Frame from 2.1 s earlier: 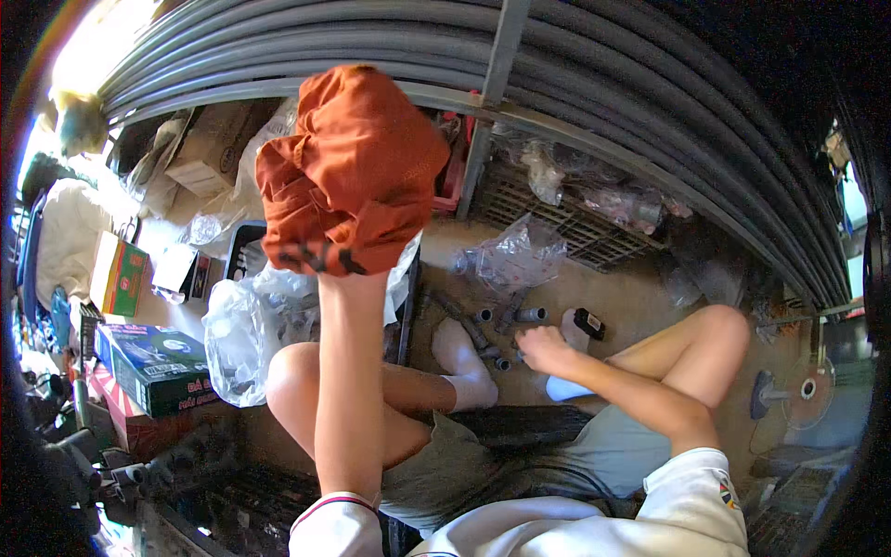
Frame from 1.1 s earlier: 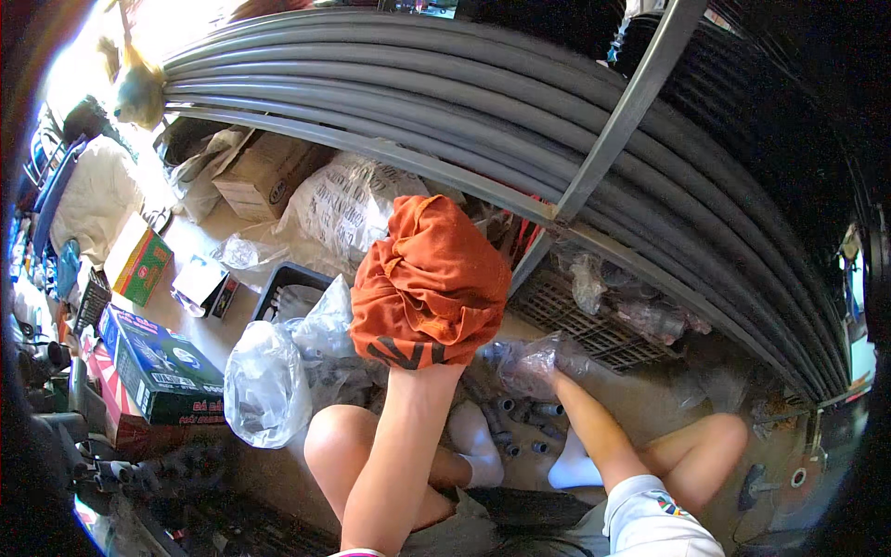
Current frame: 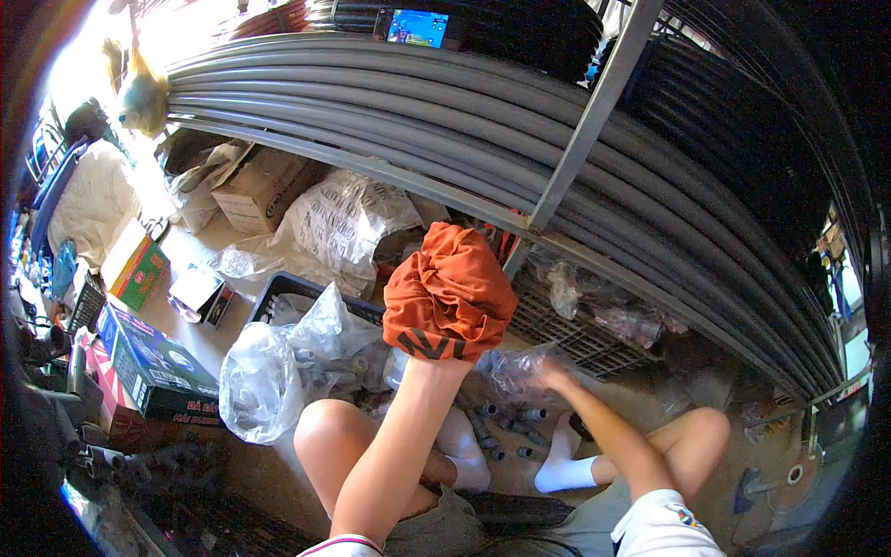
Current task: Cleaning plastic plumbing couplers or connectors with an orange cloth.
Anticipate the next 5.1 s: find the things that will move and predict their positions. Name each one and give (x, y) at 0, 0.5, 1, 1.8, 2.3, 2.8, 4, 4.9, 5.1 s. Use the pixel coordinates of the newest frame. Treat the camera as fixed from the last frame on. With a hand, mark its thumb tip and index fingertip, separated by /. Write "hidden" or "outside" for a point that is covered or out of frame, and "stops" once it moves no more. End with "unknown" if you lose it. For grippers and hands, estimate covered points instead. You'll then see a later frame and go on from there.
orange cloth: (448, 295) (536, 337) (570, 353) (571, 357) (563, 361) (576, 386) (586, 391) (586, 380) (572, 379)
gray plastic coupler: hidden (628, 318) (628, 324) (604, 342) (617, 332) (605, 365) (622, 355) (610, 340) (608, 353)
left hand: (440, 256)/(467, 240) (571, 339)/(570, 319) (600, 338)/(592, 310) (600, 343)/(591, 324) (583, 331)/(586, 325) (598, 393)/(585, 389) (588, 395)/(604, 378) (606, 354)/(609, 348) (588, 330)/(600, 348)
right hand: (532, 385)/(535, 367) (635, 327)/(638, 307) (625, 338)/(639, 314) (606, 345)/(616, 364) (617, 333)/(628, 349) (614, 345)/(619, 379) (627, 349)/(629, 349) (609, 352)/(616, 325) (599, 362)/(608, 336)

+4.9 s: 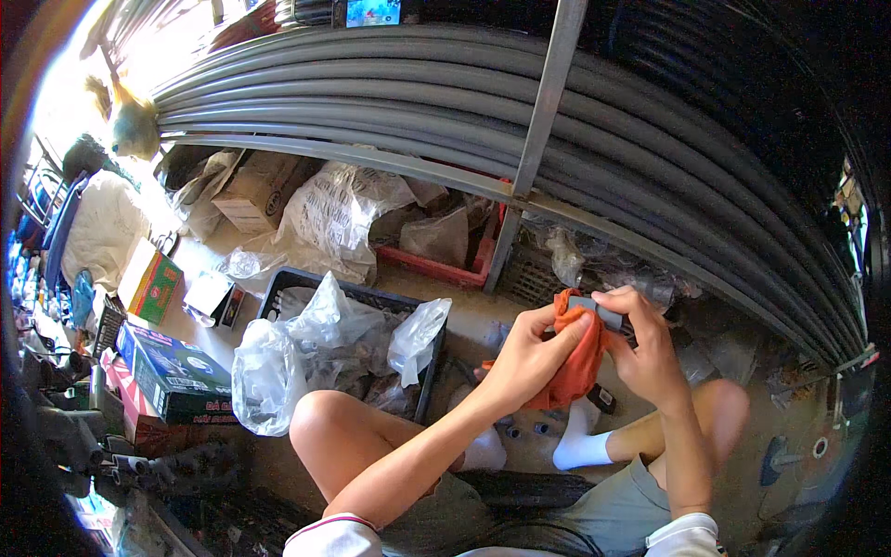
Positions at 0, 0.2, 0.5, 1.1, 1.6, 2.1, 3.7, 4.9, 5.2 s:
orange cloth: (572, 356) (558, 356) (581, 348) (561, 358) (556, 348) (575, 346) (573, 376) (533, 270) (560, 312)
gray plastic coupler: (596, 312) (595, 326) (593, 325) (590, 323) (588, 321) (592, 321) (596, 323) (572, 327) (581, 334)
left hand: (592, 328)/(596, 321) (570, 303)/(587, 321) (583, 323)/(582, 332) (566, 307)/(567, 324) (559, 298)/(569, 317) (585, 341)/(573, 336) (579, 346)/(596, 336) (534, 285)/(542, 262) (566, 312)/(552, 308)
right hand: (595, 326)/(602, 296) (587, 336)/(594, 308) (596, 321)/(598, 319) (580, 322)/(580, 330) (586, 332)/(584, 303) (605, 300)/(597, 346) (596, 330)/(605, 312) (581, 329)/(594, 310) (569, 344)/(585, 314)

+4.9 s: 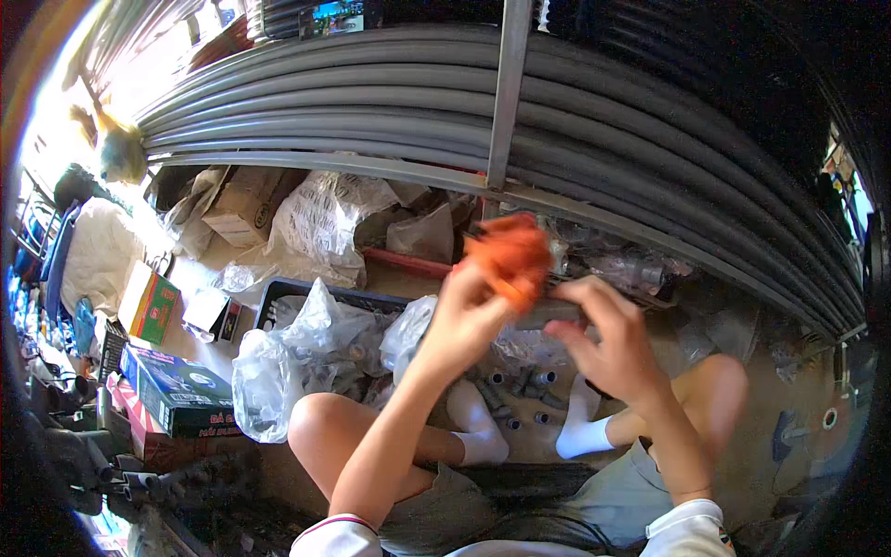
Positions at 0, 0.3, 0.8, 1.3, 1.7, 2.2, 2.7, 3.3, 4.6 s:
orange cloth: (508, 259) (543, 299) (524, 287) (532, 333) (537, 312) (544, 306) (560, 310) (543, 317) (567, 334)
gray plastic coupler: (554, 313) (565, 320) (595, 298) (558, 323) (565, 316) (578, 316) (589, 316) (580, 295) (584, 309)
left hand: (510, 274)/(517, 250) (547, 298)/(535, 296) (517, 310)/(532, 284) (523, 298)/(529, 314) (530, 286)/(538, 290) (533, 300)/(539, 290) (554, 309)/(562, 283) (539, 287)/(553, 266) (559, 351)/(558, 341)
right hand: (563, 315)/(575, 295) (553, 331)/(566, 299) (588, 313)/(596, 274) (544, 336)/(568, 309) (549, 328)/(564, 311) (558, 320)/(571, 329) (586, 288)/(588, 331) (569, 307)/(588, 278) (589, 295)/(586, 307)

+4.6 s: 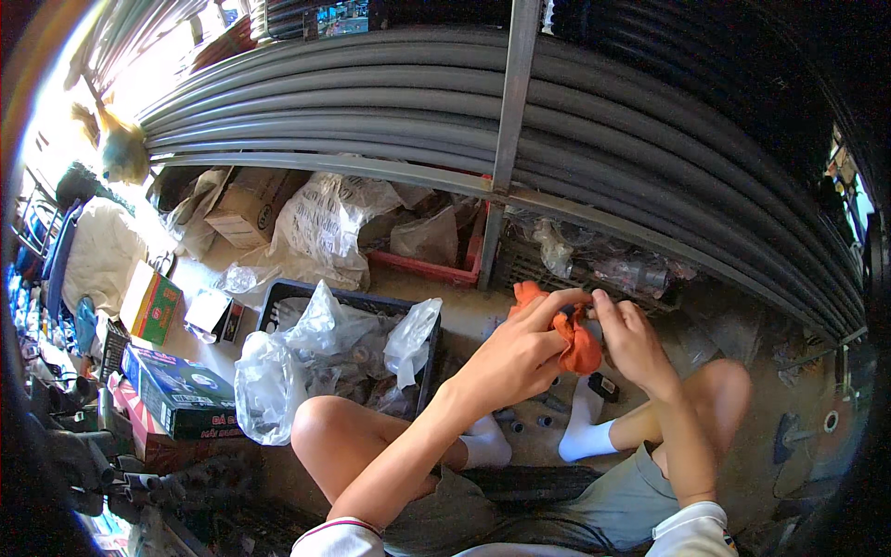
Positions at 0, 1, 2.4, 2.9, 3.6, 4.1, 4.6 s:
orange cloth: (572, 340) (532, 327) (511, 318) (537, 310) (524, 311) (550, 360) (573, 352)
gray plastic coupler: (589, 315) (566, 320) (532, 291) (568, 315) (571, 288) (580, 312) (586, 325)
left hand: (564, 356)/(563, 347) (519, 286)/(540, 303) (503, 258)/(533, 284) (538, 287)/(547, 309) (526, 296)/(539, 283) (563, 356)/(580, 340) (559, 364)/(540, 358)
right hand: (595, 301)/(591, 312) (564, 327)/(568, 302) (576, 304)/(588, 299) (589, 298)/(585, 290) (584, 304)/(591, 284) (590, 308)/(587, 295) (597, 290)/(591, 317)

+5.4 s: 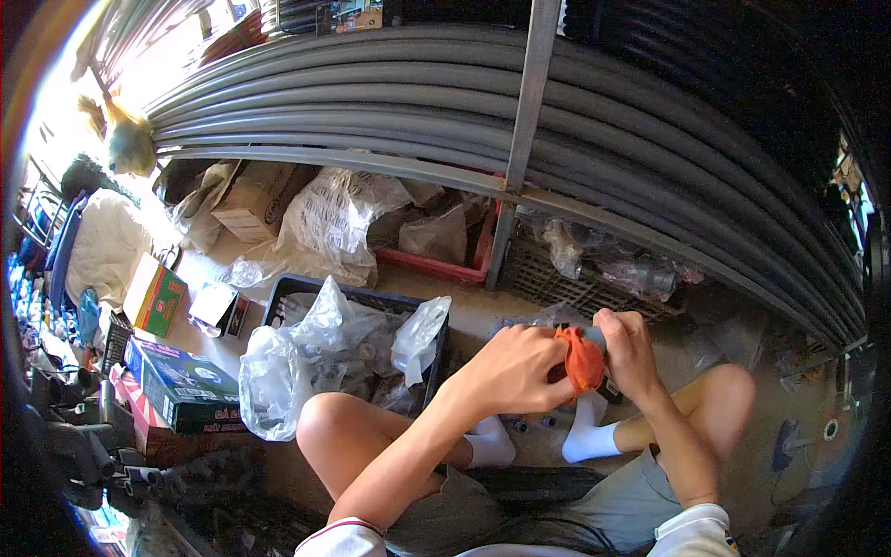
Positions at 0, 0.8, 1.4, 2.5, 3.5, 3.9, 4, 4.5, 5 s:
orange cloth: (581, 359) (545, 301) (552, 311) (559, 321) (557, 318) (556, 318) (557, 318) (552, 328) (556, 320)
gray plastic coupler: (594, 337) (597, 293) (591, 307) (595, 318) (591, 318) (589, 318) (590, 318) (589, 308) (593, 308)
left hand: (570, 374)/(552, 365) (554, 298)/(554, 285) (569, 325)/(574, 301) (572, 324)/(577, 317) (570, 322)/(574, 313) (568, 319)/(572, 314) (568, 320)/(571, 314) (549, 317)/(559, 305) (565, 319)/(579, 292)
right hand: (599, 313)/(609, 345) (593, 313)/(604, 275) (596, 302)/(603, 313) (592, 310)/(613, 328) (590, 307)/(610, 327) (588, 308)/(607, 327) (589, 308)/(608, 328) (585, 323)/(590, 289) (586, 312)/(598, 326)

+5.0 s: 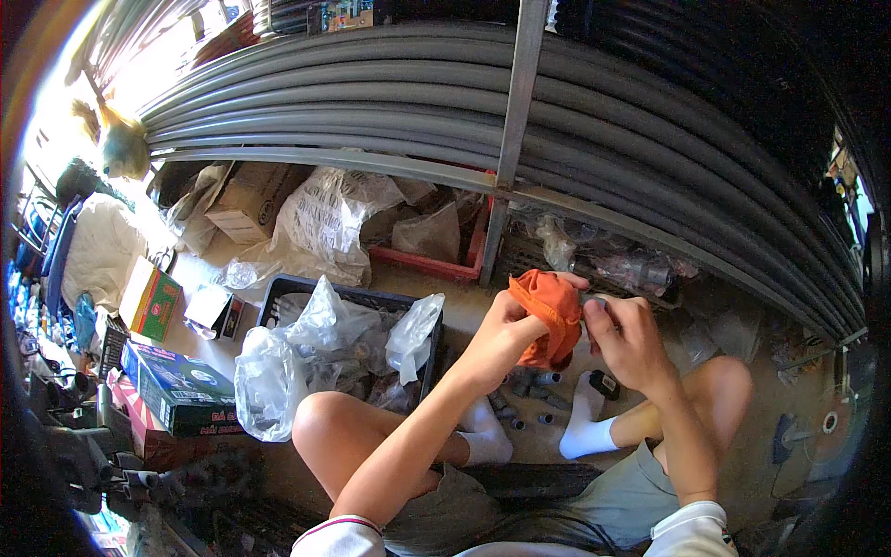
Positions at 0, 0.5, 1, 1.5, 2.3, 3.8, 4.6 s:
orange cloth: (551, 315) (547, 330) (538, 342) (542, 355) (567, 335) (574, 347) (569, 354)
gray plastic coupler: (589, 302) (576, 290) (582, 324) (577, 339) (599, 308) (587, 325) (583, 326)
left hand: (560, 313)/(574, 286) (532, 297)/(545, 283) (553, 327)/(557, 318) (558, 346)/(566, 341) (578, 352)/(583, 334) (576, 359)/(573, 350) (570, 359)/(575, 353)
right hand: (582, 306)/(594, 321) (575, 306)/(584, 282) (594, 322)/(595, 338) (584, 338)/(593, 348) (610, 302)/(614, 315) (597, 306)/(608, 337) (589, 320)/(594, 336)

